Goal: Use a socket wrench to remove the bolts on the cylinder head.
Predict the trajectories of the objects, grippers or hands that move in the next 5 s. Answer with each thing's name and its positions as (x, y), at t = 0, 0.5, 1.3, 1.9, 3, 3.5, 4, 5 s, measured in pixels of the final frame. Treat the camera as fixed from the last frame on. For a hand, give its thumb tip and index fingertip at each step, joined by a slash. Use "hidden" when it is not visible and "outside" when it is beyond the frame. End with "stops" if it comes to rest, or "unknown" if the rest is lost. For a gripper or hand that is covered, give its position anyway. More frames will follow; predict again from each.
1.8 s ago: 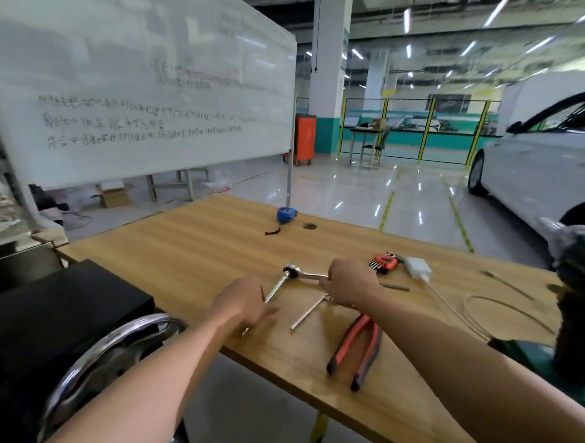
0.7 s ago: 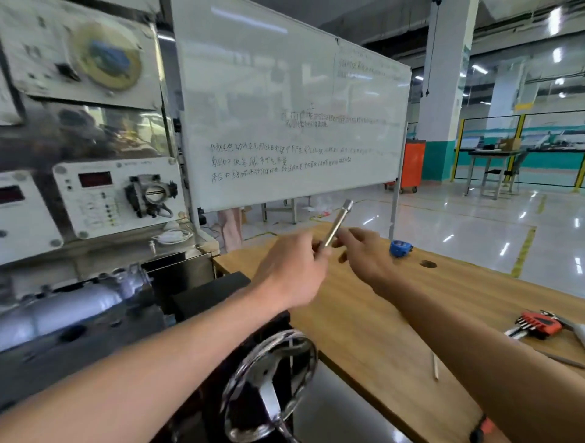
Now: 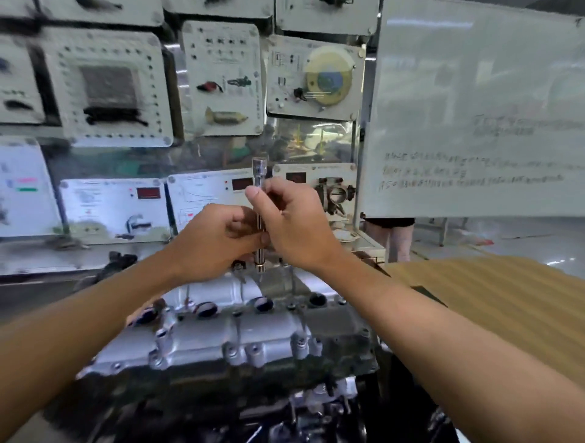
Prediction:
chrome socket extension bar with bit: (260, 216) (232, 239) (230, 251) (225, 252) (233, 246) stops
left hand: (267, 238)/(261, 244) (237, 262)/(244, 255) (244, 277)/(238, 268) (236, 273)/(244, 271) (235, 270)/(247, 257) (235, 265)/(249, 256) (241, 269)/(243, 262) (253, 269)/(231, 267)
right hand: (254, 189)/(268, 215) (230, 204)/(232, 224) (219, 222)/(224, 231) (219, 231)/(215, 244) (233, 224)/(219, 227) (234, 223)/(220, 229) (231, 223)/(224, 234) (222, 231)/(224, 225)

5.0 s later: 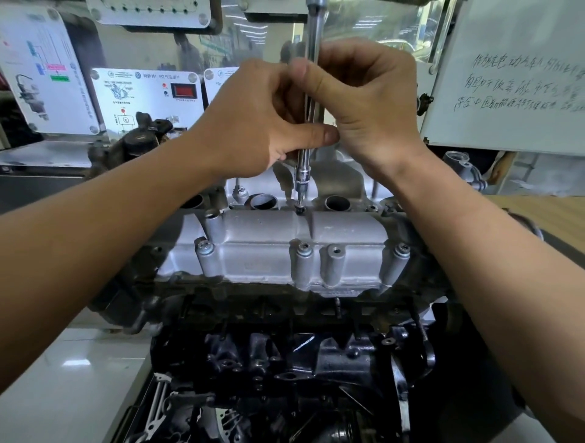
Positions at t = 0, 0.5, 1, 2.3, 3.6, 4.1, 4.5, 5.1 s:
chrome socket extension bar with bit: (309, 102) (310, 97) (310, 98) (306, 95) (375, 70) (386, 102) (398, 104) (396, 99)
left hand: (334, 138)/(306, 130) (325, 119)/(329, 106) (312, 126)/(323, 118) (323, 143)/(320, 148) (365, 140)/(366, 128) (380, 151)/(380, 148) (400, 154)/(381, 135) (400, 142)/(379, 131)
right hand: (298, 71)/(299, 66) (302, 68)/(299, 55) (303, 58)/(300, 85) (312, 63)/(307, 37) (373, 37)/(355, 26) (390, 68)/(373, 57) (380, 77)/(387, 80) (390, 71)/(408, 63)

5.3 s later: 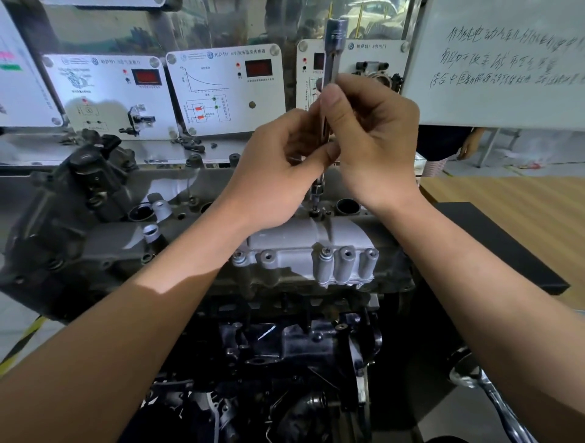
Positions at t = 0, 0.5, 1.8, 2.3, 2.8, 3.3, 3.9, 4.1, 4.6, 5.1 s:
chrome socket extension bar with bit: (325, 117) (316, 118) (341, 118) (316, 120) (326, 115) (340, 114) (329, 115) (329, 112) (320, 114) (360, 114)
left hand: (330, 147)/(328, 138) (329, 151)/(318, 139) (335, 155)/(340, 139) (338, 158)/(318, 139) (335, 154)/(317, 140) (335, 155)/(326, 143) (326, 151)/(333, 142) (334, 150)/(317, 140) (336, 154)/(309, 150) (363, 144)/(338, 153)
right hand: (326, 93)/(318, 96) (310, 111)/(314, 103) (330, 96)/(317, 109) (310, 108)/(321, 104) (308, 105)/(326, 107) (313, 99)/(324, 104) (327, 96)/(312, 111) (313, 104)/(330, 103) (309, 86)/(316, 89) (343, 51)/(337, 91)

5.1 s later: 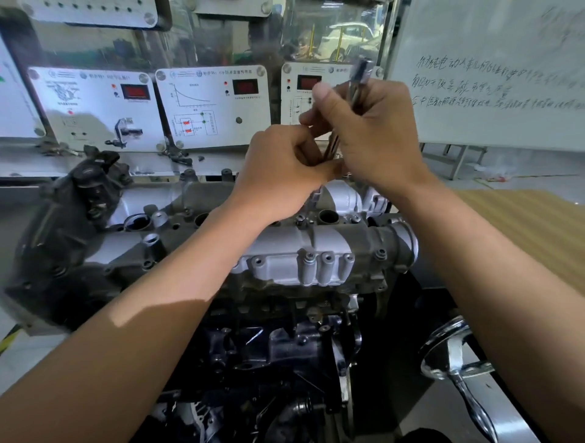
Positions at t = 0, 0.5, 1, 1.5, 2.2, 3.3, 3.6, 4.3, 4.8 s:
chrome socket extension bar with bit: (335, 139) (392, 143) (371, 148) (380, 147) (384, 145) (385, 145) (384, 145) (383, 145) (375, 144)
left hand: (339, 164)/(318, 171) (372, 186)/(380, 186) (362, 188)/(341, 198) (383, 186)/(360, 183) (384, 170)/(365, 171) (389, 168)/(380, 169) (385, 169)/(376, 163) (374, 179)/(375, 172) (365, 170)/(372, 169)
right hand: (321, 89)/(316, 120) (393, 77)/(388, 123) (354, 80)/(386, 121) (355, 118)/(378, 131) (369, 115)/(391, 137) (379, 102)/(370, 117) (369, 107)/(369, 124) (375, 108)/(362, 121) (359, 108)/(353, 141)

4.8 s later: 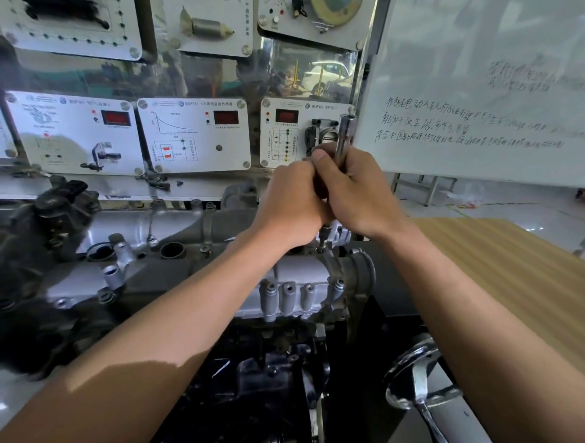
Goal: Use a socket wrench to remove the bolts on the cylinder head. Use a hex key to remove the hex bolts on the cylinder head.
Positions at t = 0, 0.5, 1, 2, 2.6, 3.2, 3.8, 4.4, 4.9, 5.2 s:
chrome socket extension bar with bit: (335, 181) (347, 180) (331, 175) (348, 181) (419, 181) (561, 305) outside outside hidden hidden
silver L-shaped hex key: hidden hidden hidden hidden hidden hidden outside outside (453, 280) (259, 239)
left hand: (327, 204)/(332, 204) (355, 197)/(359, 191) (324, 100)/(354, 108) (319, 138)/(376, 162) (326, 247)/(330, 252) (582, 330)/(533, 340) (582, 404)/(581, 398) (533, 363)/(546, 369) (452, 318)/(427, 348) (255, 283)/(255, 301)
right hand: (318, 149)/(315, 178) (324, 135)/(318, 154) (369, 94)/(348, 89) (323, 123)/(317, 149) (446, 94)/(448, 145) outside outside outside (443, 304)/(450, 315) (250, 266)/(251, 278)

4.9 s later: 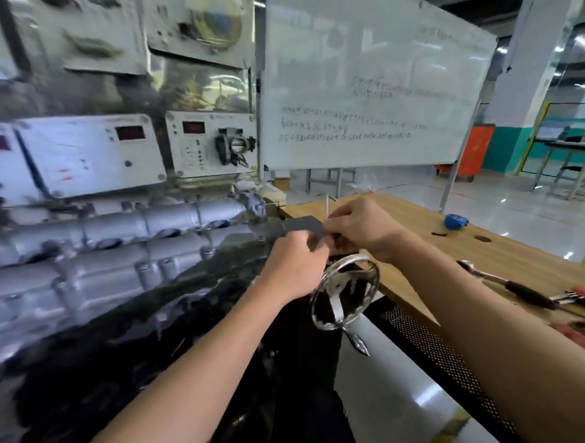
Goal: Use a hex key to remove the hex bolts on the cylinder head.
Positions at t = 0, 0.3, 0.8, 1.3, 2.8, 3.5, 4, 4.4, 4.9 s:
silver L-shaped hex key: (327, 217) (189, 207) outside outside outside outside outside outside outside
left hand: (328, 238)/(318, 260) (192, 237)/(194, 252) outside outside outside outside outside outside outside
right hand: (324, 234)/(328, 239) (186, 229)/(188, 234) outside outside outside outside outside outside outside

